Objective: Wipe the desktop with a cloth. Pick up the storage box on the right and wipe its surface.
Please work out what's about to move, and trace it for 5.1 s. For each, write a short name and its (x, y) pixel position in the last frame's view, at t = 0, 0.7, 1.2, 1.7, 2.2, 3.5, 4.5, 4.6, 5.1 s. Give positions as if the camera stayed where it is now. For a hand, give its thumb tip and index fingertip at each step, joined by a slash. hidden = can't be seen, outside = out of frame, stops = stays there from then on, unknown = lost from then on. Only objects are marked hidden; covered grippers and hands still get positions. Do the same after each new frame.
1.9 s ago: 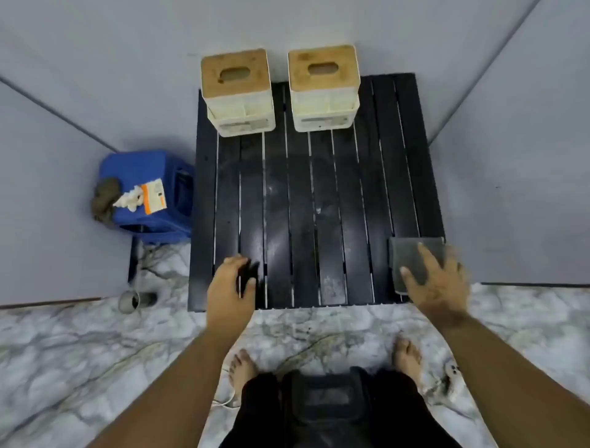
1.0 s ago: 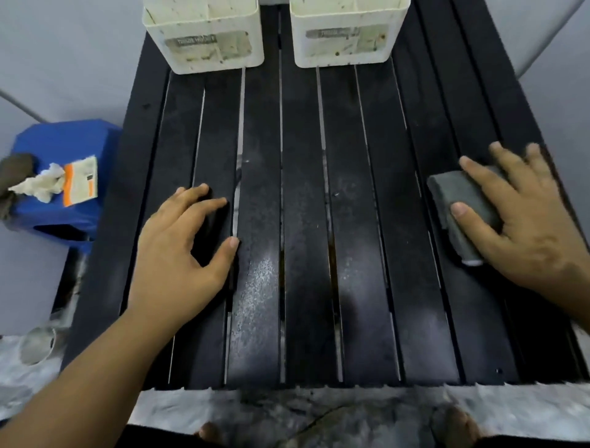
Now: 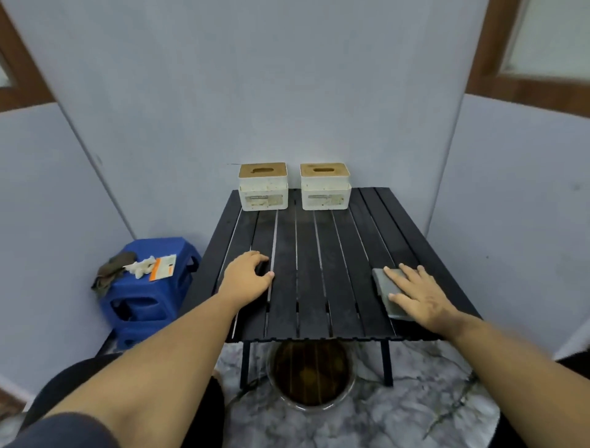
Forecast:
gray cleaning cloth: (391, 291) (376, 258) (361, 193) (351, 183) (356, 200) (348, 260) (315, 249) (332, 232) (291, 244)
white storage box with wooden lid: (325, 187) (325, 187) (325, 187) (322, 186) (323, 203) (319, 266) stops
left hand: (273, 273)/(266, 259) (272, 272)/(267, 256) (299, 206)/(294, 193) (312, 193)/(304, 179) (309, 215)/(304, 193) (290, 291)/(291, 290) (294, 287)/(291, 279) stops
right hand: (390, 293)/(387, 268) (373, 258)/(369, 240) (362, 188)/(359, 184) (345, 184)/(343, 173) (347, 206)/(353, 183) (344, 262)/(341, 239) (315, 247)/(307, 248) (334, 231)/(330, 234) (295, 245)/(283, 241)

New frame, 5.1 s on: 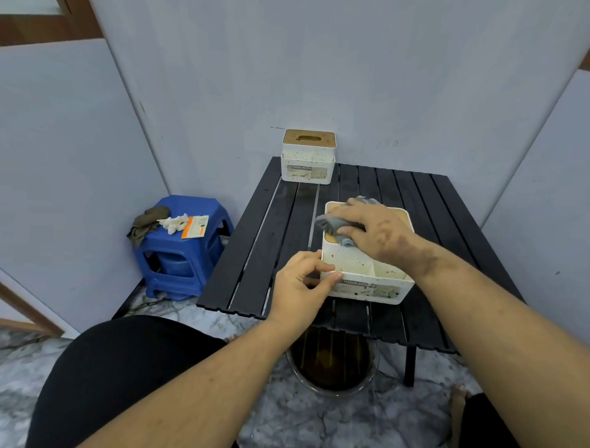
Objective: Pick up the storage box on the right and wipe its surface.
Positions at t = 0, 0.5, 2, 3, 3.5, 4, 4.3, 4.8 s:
gray cleaning cloth: (339, 226) (350, 210) (345, 241) (384, 223) (352, 230) (353, 208) (373, 205) (358, 222)
left hand: (339, 275)/(337, 270) (339, 275)/(332, 277) stops
right hand: (344, 228)/(330, 221) (352, 210)/(342, 210) (358, 240)/(347, 242) (389, 220)/(384, 222) (347, 234)/(337, 225) (335, 209)/(333, 215) (378, 214)/(376, 218) (355, 219)/(345, 211)

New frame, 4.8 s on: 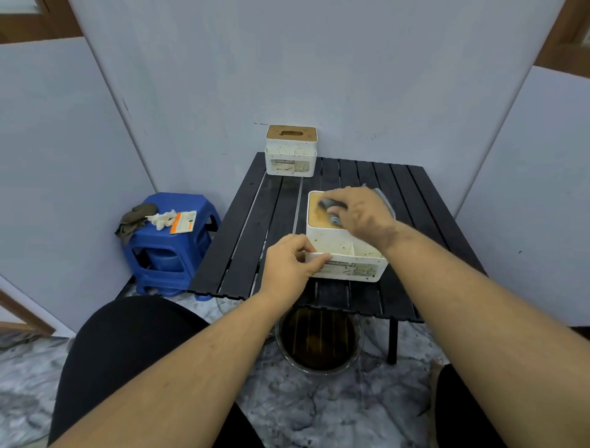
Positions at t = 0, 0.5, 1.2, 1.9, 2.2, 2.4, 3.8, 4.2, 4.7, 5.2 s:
gray cleaning cloth: (336, 209) (389, 228) (371, 204) (371, 217) (392, 245) (395, 244) (417, 236) (414, 247) (404, 215) (386, 234)
white storage box with wooden lid: (347, 238) (347, 238) (351, 240) (348, 240) (347, 241) (349, 242) (370, 213) (377, 212) (359, 217) (356, 215)
left hand: (329, 256)/(312, 260) (329, 255)/(312, 260) (329, 259)/(313, 264) (328, 257)/(311, 263) (329, 257)/(313, 262) (327, 259)/(316, 261) (378, 168)/(381, 160) (367, 219)/(370, 186) (351, 222)/(348, 192) (351, 224)/(348, 197)
right hand: (333, 205)/(324, 199) (391, 231)/(372, 218) (371, 208)/(366, 210) (373, 215)/(359, 214) (392, 249)/(372, 229) (393, 254)/(380, 222) (412, 213)/(408, 205) (406, 230)/(404, 209) (401, 223)/(394, 200) (377, 235)/(370, 218)

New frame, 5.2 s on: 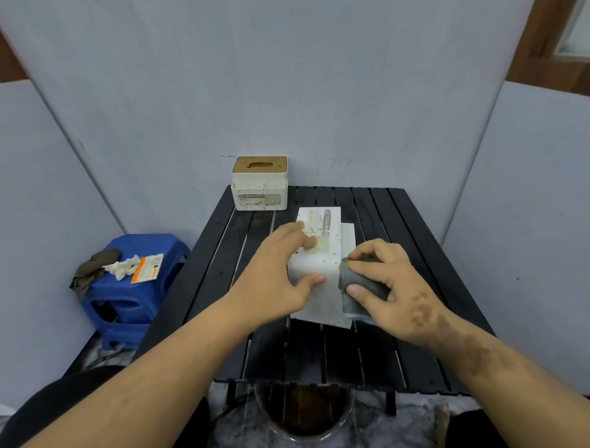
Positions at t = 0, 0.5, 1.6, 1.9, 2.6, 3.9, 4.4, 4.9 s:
gray cleaning cloth: (360, 288) (365, 279) (383, 258) (370, 237) (365, 227) (372, 269) (378, 290) (375, 256)
right hand: (349, 290)/(339, 269) (351, 281)/(344, 267) (374, 261)/(369, 244) (352, 239)/(358, 223) (356, 229)/(365, 218) (361, 273)/(366, 256) (366, 300)/(368, 277) (361, 246)/(376, 240)

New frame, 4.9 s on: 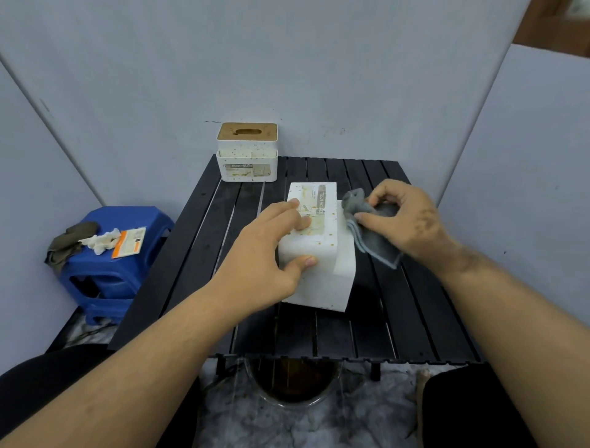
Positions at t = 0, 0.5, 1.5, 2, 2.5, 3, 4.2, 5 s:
gray cleaning cloth: (371, 228) (373, 222) (338, 206) (301, 240) (323, 210) (353, 194) (312, 229) (401, 234)
white storage box with wooden lid: (319, 246) (319, 246) (315, 249) (329, 256) (333, 257) (340, 255) (337, 266) (346, 264)
left hand: (308, 260)/(306, 227) (309, 260)/(308, 227) (329, 259)/(290, 228) (328, 263)/(292, 240) (334, 263)/(296, 237) (333, 267)/(297, 238) (333, 266)/(296, 242) (320, 293)/(302, 204)
right hand: (356, 218)/(372, 211) (363, 212)/(372, 202) (336, 206)/(323, 196) (303, 232)/(274, 223) (321, 212)/(300, 198) (354, 194)/(335, 181) (311, 225)/(291, 207) (404, 234)/(388, 219)

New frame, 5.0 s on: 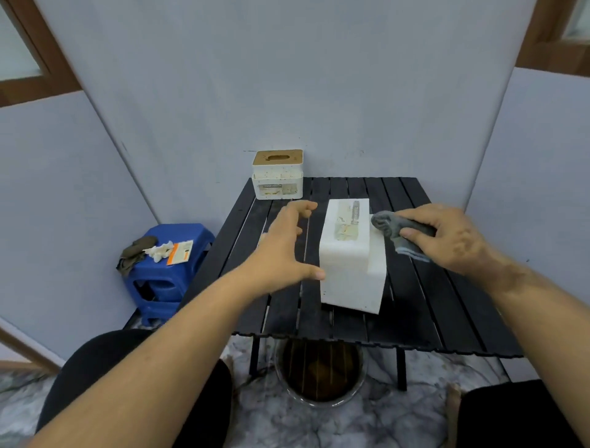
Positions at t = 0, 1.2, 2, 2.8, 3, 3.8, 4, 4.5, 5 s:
gray cleaning cloth: (401, 233) (397, 229) (380, 215) (360, 228) (324, 223) (320, 218) (343, 207) (313, 224) (342, 200)
white storage box with wooden lid: (352, 255) (355, 230) (334, 234) (324, 242) (321, 217) (323, 219) (319, 218) (325, 218) (327, 225)
left hand: (331, 279)/(316, 208) (321, 236)/(347, 195) (308, 263)/(316, 216) (304, 273)/(302, 226) (309, 253)/(300, 206) (319, 243)/(303, 204) (323, 240)/(301, 199) (314, 246)/(300, 207) (323, 259)/(308, 210)
right hand: (404, 233)/(390, 221) (397, 231)/(394, 206) (381, 217)/(372, 194) (362, 233)/(359, 210) (332, 228)/(323, 210) (333, 226)/(310, 215) (353, 213)/(334, 200) (322, 231)/(302, 222) (354, 206)/(334, 194)

